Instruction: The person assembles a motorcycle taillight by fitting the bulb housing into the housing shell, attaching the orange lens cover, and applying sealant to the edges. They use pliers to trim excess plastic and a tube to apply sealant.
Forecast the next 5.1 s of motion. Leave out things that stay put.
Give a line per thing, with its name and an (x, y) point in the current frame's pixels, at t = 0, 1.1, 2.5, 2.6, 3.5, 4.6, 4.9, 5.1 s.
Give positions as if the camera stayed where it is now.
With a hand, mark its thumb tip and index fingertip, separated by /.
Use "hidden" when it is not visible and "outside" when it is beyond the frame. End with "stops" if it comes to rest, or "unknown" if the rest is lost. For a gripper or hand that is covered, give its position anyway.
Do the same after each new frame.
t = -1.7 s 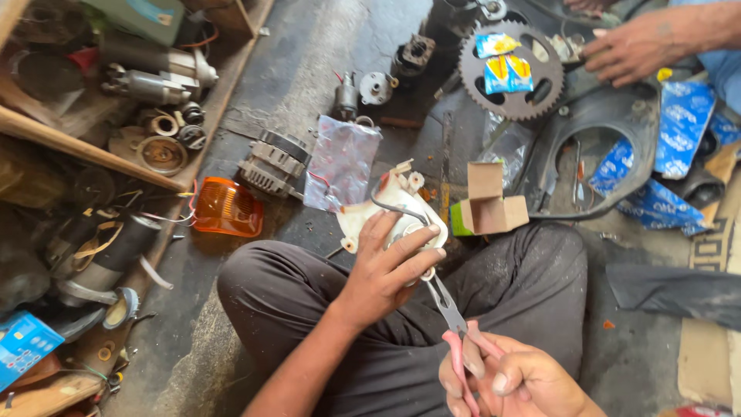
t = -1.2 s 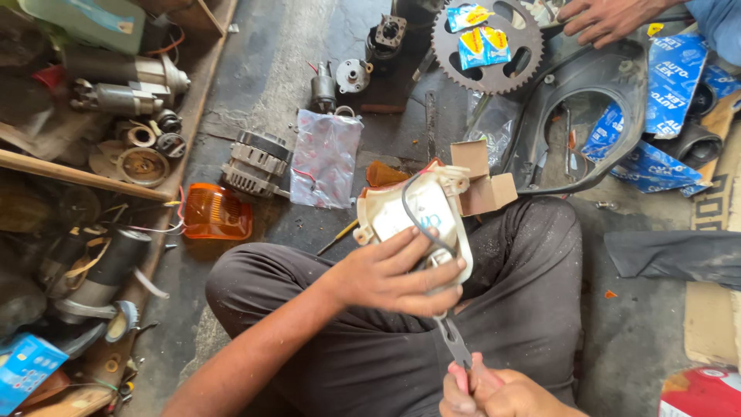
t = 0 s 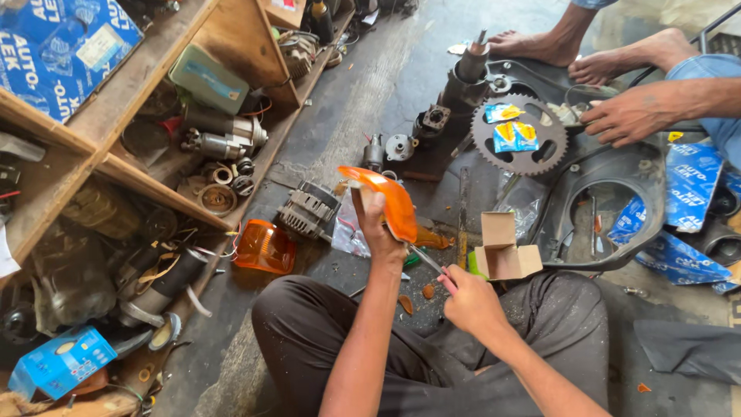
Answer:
orange and white lamp assembly: (388, 203) (388, 219) (391, 216) (393, 216) (388, 211) (421, 222) (405, 223) (439, 233)
red-handled pliers: (440, 271) (419, 296) (430, 274) (430, 278) (435, 292) (444, 311) (440, 299) (438, 313)
left hand: (378, 197)/(368, 176) (418, 234)/(362, 197) (372, 193)/(392, 192) (374, 196)/(386, 186) (408, 221)/(364, 188) (444, 236)/(395, 194) (399, 211)/(384, 190) (457, 258)/(420, 202)
right hand: (453, 290)/(445, 278) (418, 318)/(418, 310) (438, 283)/(436, 270) (443, 291)/(434, 271) (441, 319)/(434, 288) (445, 330)/(441, 318) (447, 306)/(444, 300) (433, 334)/(429, 322)

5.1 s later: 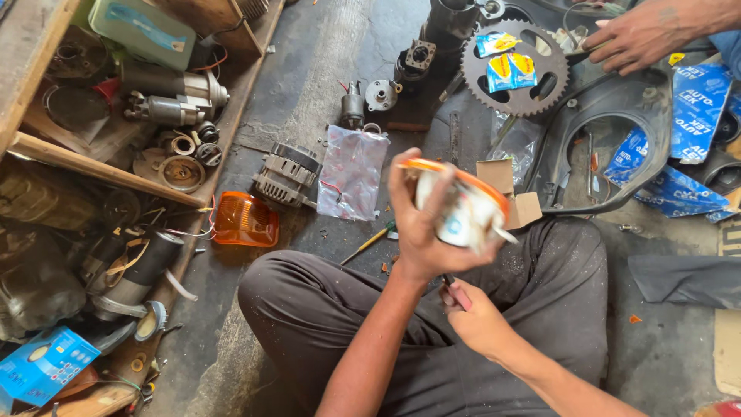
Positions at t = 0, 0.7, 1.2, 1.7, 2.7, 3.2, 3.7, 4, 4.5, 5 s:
orange and white lamp assembly: (461, 208) (441, 191) (469, 203) (497, 210) (429, 192) (455, 203) (455, 210) (516, 227) (440, 197) (443, 196)
red-handled pliers: (454, 290) (464, 278) (466, 284) (460, 292) (463, 282) (473, 278) (482, 275) (458, 307) (470, 291) (478, 282)
left hand: (484, 237)/(435, 170) (434, 191)/(424, 152) (491, 220)/(441, 167) (494, 228)/(448, 169) (455, 203)/(427, 167) (445, 190)/(434, 160) (444, 192)/(435, 164) (512, 235)/(460, 170) (464, 203)/(419, 161) (438, 200)/(423, 161)
right hand: (450, 314)/(444, 301) (477, 302)/(468, 288) (471, 305)/(463, 290) (463, 315)/(461, 306) (475, 308)/(467, 298) (493, 289)/(491, 278) (503, 287)/(506, 277) (471, 320)/(470, 313) (481, 311)/(475, 304) (496, 287)/(494, 276)

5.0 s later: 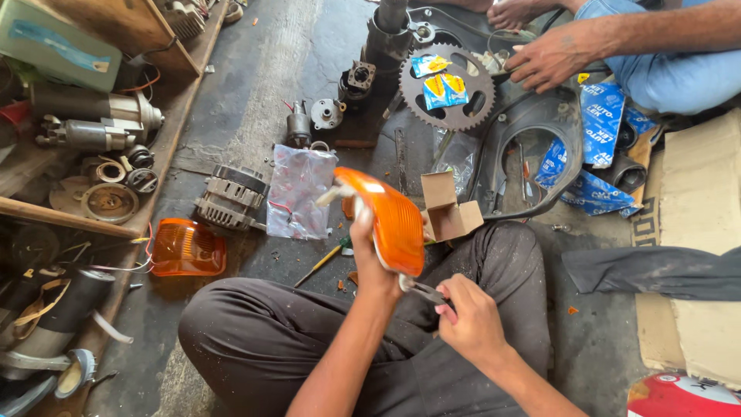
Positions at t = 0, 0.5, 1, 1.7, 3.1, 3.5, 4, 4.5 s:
orange and white lamp assembly: (388, 222) (423, 239) (462, 250) (425, 231) (554, 234) (630, 259) (650, 286) outside
red-handled pliers: (435, 297) (450, 311) (430, 324) (428, 322) (365, 257) stops
dark gray plastic housing shell: (530, 155) (530, 155) (530, 155) (530, 155) (530, 155) (530, 155) (579, 140) (541, 312)
left hand: (382, 227)/(367, 188) (468, 269)/(402, 199) (473, 274)/(438, 216) (448, 258)/(391, 195) (549, 270)/(552, 191) (554, 157)/(575, 177) (623, 201)/(621, 194) (478, 298)/(477, 282)
right hand: (447, 306)/(444, 295) (450, 320)/(441, 311) (436, 357)/(432, 343) (435, 356)/(432, 345) (579, 247)/(541, 212) (677, 261)/(629, 229) (706, 288)/(659, 253) outside

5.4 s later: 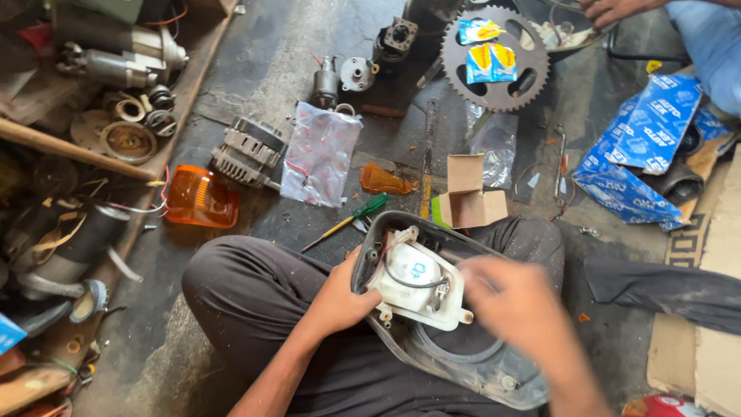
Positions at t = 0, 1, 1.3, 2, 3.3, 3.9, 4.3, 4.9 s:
orange and white lamp assembly: (417, 281) (432, 289) (432, 299) (449, 291) (445, 300) (454, 294) (442, 280) (443, 264)
dark gray plastic housing shell: (452, 313) (430, 308) (455, 314) (473, 310) (479, 309) (475, 305) (472, 282) (471, 282)
small open green cardboard box: (467, 199) (646, 231) (654, 261) (653, 246) stops
left hand: (378, 289)/(379, 247) (396, 302)/(393, 262) (396, 317)/(396, 262) (427, 293)/(432, 257) (410, 266)/(423, 260) (403, 260)/(423, 260) (407, 266)/(418, 246) (423, 255)/(428, 232)
right hand: (464, 276)/(466, 262) (681, 243)/(686, 235) (664, 274)/(684, 273) (432, 328)/(468, 264) (483, 308)/(499, 269) (436, 338)/(473, 288) (428, 315)/(466, 264) (430, 290)/(468, 242)

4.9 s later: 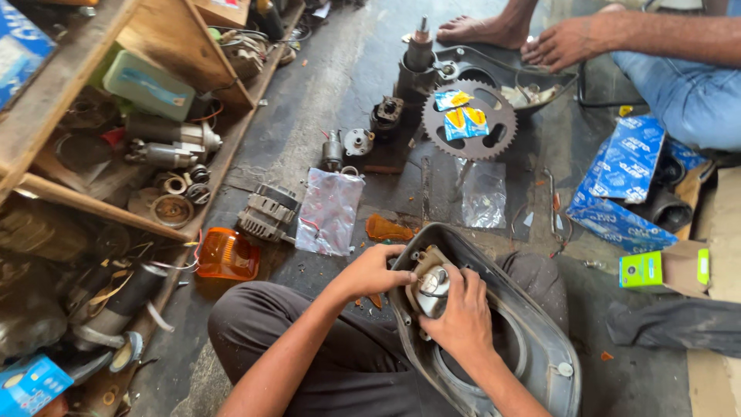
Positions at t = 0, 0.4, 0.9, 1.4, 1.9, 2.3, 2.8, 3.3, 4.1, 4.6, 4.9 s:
orange and white lamp assembly: (431, 287) (432, 267) (434, 256) (432, 263) (439, 269) (428, 276) (453, 278) (478, 255) (472, 268) (464, 265) (466, 270)
dark gray plastic housing shell: (486, 324) (482, 305) (485, 297) (475, 304) (471, 315) (461, 325) (481, 333) (482, 316) (472, 328) (465, 324) (464, 329)
left hand: (411, 279)/(416, 260) (416, 261)/(419, 224) (427, 241)/(424, 220) (411, 245)/(405, 230) (410, 255)/(409, 240) (402, 260)/(400, 244) (408, 322)/(388, 270) (429, 278)/(430, 272) (420, 281)/(418, 268) stops
right hand: (423, 314)/(450, 265) (421, 294)/(445, 248) (419, 288)/(448, 237) (449, 282)/(469, 241) (476, 270)/(487, 251) (465, 272)/(460, 267) (490, 275)/(487, 274) (521, 276)/(519, 273) (512, 285)/(517, 276) (505, 280)/(506, 263) (512, 283)/(517, 282)

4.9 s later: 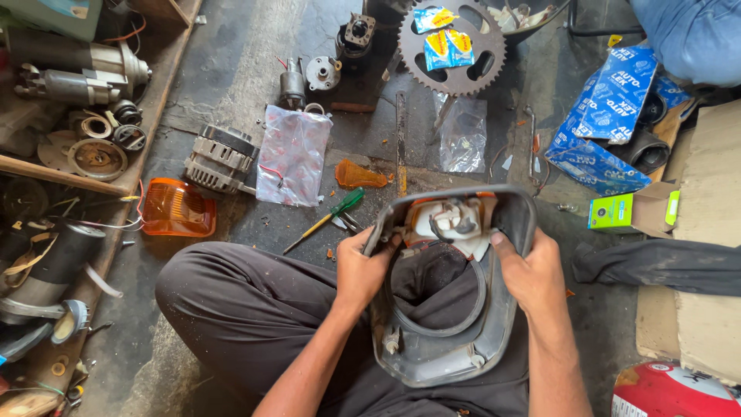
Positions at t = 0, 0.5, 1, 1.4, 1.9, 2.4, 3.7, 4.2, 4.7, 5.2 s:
orange and white lamp assembly: (449, 222) (454, 235) (443, 212) (442, 199) (437, 199) (472, 178) (381, 231) (358, 226) (335, 259) (343, 293)
dark gray plastic housing shell: (446, 284) (447, 290) (433, 273) (429, 257) (423, 256) (452, 234) (410, 252) (365, 252) (354, 258) (344, 265)
left hand: (398, 239)/(397, 228) (394, 244)/(391, 219) (401, 233)/(399, 205) (397, 201)/(388, 194) (384, 204)/(374, 194) (392, 174)/(378, 158) (387, 257)/(415, 265) (361, 219)/(394, 238) (342, 232)/(380, 241) (330, 252)/(368, 250)
right hand: (497, 234)/(501, 233) (500, 245)/(505, 231) (472, 235)/(468, 227) (471, 226)/(471, 222) (469, 223)/(472, 221) (506, 209)/(514, 203) (360, 319)/(356, 296) (339, 315)/(410, 192) (305, 334)/(361, 238) (317, 362)/(372, 311)

